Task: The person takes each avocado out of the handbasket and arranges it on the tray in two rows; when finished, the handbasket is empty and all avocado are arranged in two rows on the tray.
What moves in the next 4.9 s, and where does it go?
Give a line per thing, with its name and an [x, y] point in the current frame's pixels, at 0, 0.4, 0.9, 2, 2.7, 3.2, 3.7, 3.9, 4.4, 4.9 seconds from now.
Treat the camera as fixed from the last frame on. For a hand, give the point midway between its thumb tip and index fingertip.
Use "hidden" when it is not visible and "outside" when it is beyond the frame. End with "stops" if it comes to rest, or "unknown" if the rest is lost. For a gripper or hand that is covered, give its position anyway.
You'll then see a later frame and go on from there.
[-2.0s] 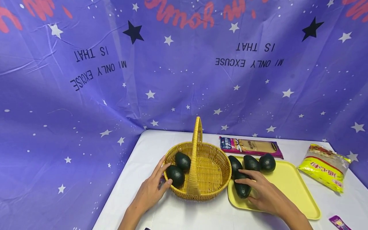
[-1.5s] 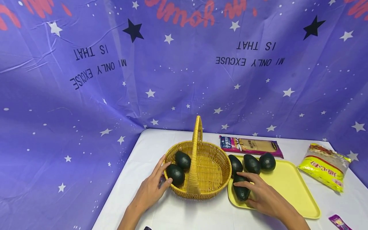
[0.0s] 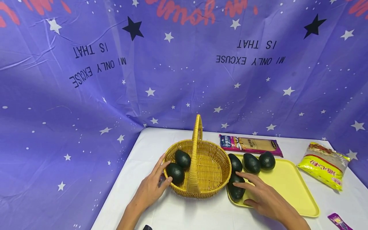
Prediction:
right hand: [239, 196] [241, 194] [242, 189] [227, 177] [215, 172] [208, 171] [201, 171] [199, 172] [196, 169] [190, 164]

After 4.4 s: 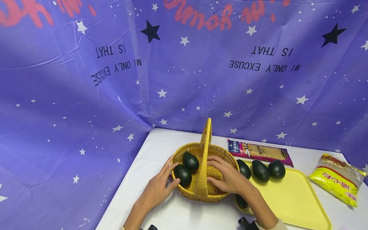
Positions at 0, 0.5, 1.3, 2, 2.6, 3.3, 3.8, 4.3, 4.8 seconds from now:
dark green avocado: [191, 161] [191, 161] [191, 161] [190, 162] [191, 162] [193, 163] [197, 163] [201, 164] [206, 165]
right hand: [204, 172] [199, 167] [191, 166] [187, 165] [188, 167] [190, 169] [194, 169] [199, 169] [202, 172]

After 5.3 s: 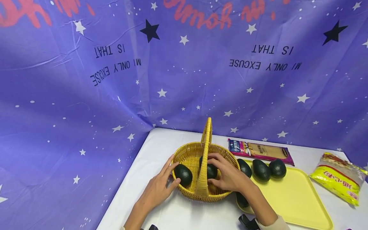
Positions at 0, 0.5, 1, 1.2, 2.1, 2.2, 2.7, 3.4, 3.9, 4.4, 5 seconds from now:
dark green avocado: [209, 168] [212, 169] [215, 169] [217, 169] [224, 167] [225, 167] [229, 168] [234, 170] [240, 170] [247, 172] [252, 175]
right hand: [205, 173] [208, 174] [212, 174] [213, 174] [221, 173] [221, 173] [225, 174] [230, 176] [236, 176] [242, 179] [249, 182]

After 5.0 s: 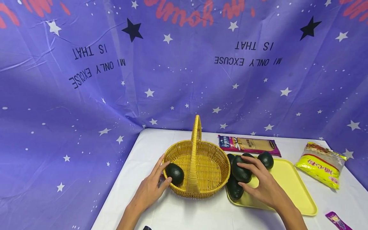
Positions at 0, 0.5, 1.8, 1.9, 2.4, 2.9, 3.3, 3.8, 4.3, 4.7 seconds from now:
dark green avocado: [241, 169] [246, 171] [255, 179] [255, 179] [255, 182] [256, 183] [256, 185] stops
right hand: [238, 176] [243, 177] [253, 185] [252, 186] [253, 188] [253, 190] stops

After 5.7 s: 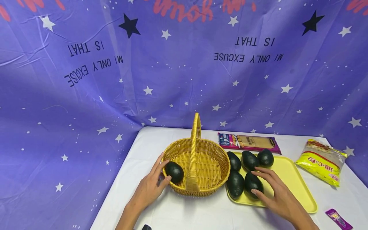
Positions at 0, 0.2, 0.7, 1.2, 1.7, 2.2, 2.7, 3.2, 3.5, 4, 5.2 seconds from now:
right hand: [252, 183] [250, 182] [246, 180] [240, 179] [233, 178] [227, 178] [221, 178] [216, 175] [212, 175] [204, 176] [193, 176]

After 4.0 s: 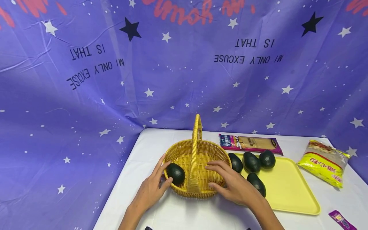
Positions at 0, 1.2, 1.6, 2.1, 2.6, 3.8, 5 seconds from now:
right hand: [206, 177] [195, 178] [193, 177] [186, 177] [182, 175] [175, 174] [170, 175]

